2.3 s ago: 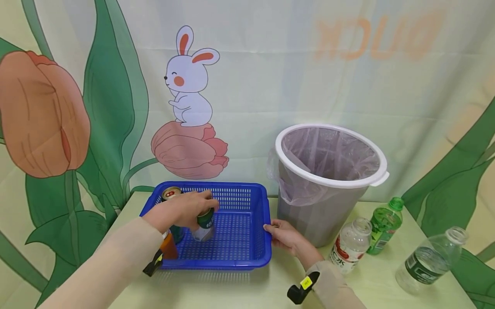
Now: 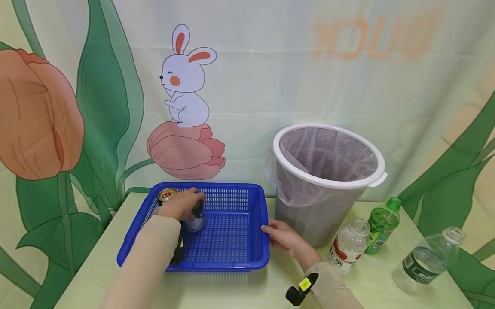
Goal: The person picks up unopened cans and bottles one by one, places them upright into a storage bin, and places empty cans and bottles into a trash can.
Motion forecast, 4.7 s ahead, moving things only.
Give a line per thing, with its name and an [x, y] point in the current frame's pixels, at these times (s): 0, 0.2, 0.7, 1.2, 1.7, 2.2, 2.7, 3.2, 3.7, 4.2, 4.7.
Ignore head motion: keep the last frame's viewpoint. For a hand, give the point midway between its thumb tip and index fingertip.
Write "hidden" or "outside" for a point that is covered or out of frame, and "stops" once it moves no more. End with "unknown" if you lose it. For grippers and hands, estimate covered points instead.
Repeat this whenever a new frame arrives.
green and silver can with gold top: [195, 216] [195, 216] [196, 214] [197, 212] [197, 212] [197, 211] [198, 212] [193, 203] stops
left hand: [201, 204] [201, 203] [201, 200] [202, 197] [202, 197] [202, 195] [202, 196] [204, 194] [214, 194] [223, 185] [228, 176]
right hand: [254, 219] [254, 219] [254, 219] [255, 219] [254, 220] [255, 219] [255, 220] [256, 220] [259, 223] [266, 225] [278, 231]

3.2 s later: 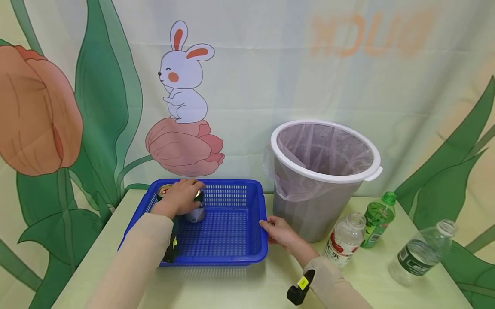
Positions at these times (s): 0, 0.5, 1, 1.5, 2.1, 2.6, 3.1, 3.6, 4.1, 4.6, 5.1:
left hand: [203, 190] [213, 190] [222, 182] [227, 172] [238, 159] [248, 157] [254, 148] [265, 144] [269, 146] stops
right hand: [254, 216] [257, 218] [264, 220] [276, 226] [294, 232] [318, 228] [339, 225] [347, 222] [351, 222] stops

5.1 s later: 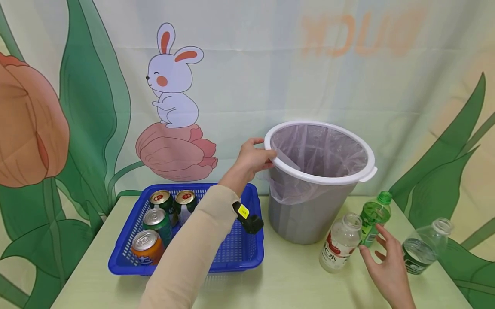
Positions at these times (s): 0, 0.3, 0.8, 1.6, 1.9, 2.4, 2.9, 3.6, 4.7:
clear bottle with red and white label: [340, 243] [340, 243] [340, 243] [340, 243] [339, 243] [340, 243] [340, 243] [340, 243] [351, 243]
right hand: [350, 225] [350, 226] [342, 227] [332, 230] [330, 230] [327, 230] [325, 232] [325, 233] [336, 232]

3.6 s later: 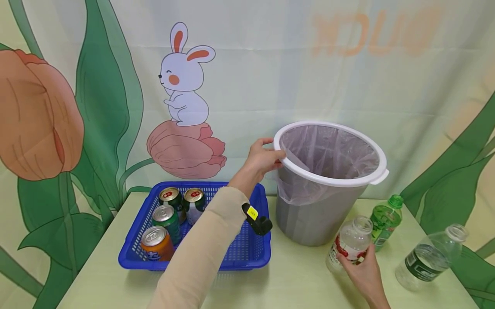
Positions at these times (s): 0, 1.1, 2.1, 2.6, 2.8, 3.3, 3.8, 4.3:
clear bottle with red and white label: [350, 245] [364, 246] [371, 244] [377, 235] [381, 232] [387, 224] [385, 219] [389, 205]
right hand: [333, 235] [344, 234] [349, 234] [355, 227] [357, 224] [364, 216] [360, 212] [363, 200]

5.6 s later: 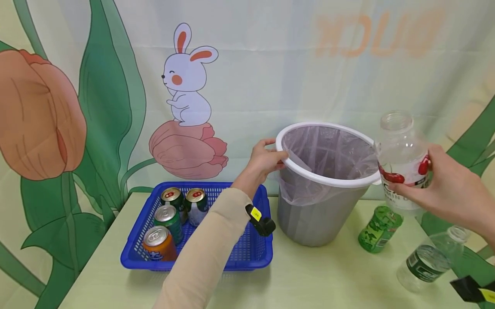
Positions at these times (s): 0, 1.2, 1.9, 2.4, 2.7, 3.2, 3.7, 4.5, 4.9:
clear bottle with red and white label: [402, 164] [386, 122] [369, 116] [355, 116] [344, 119] [335, 119] [327, 121] [323, 129] hidden
right hand: [376, 168] [356, 138] [344, 132] [337, 131] [330, 132] [324, 131] [319, 133] stops

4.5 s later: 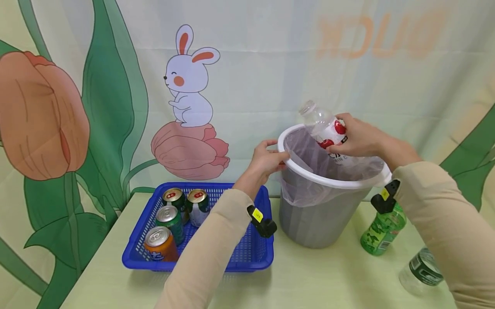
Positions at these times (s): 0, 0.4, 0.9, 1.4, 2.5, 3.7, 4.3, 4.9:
right hand: [316, 136] [318, 133] [325, 134] [338, 145] [366, 176] [402, 211] [429, 232] [442, 241]

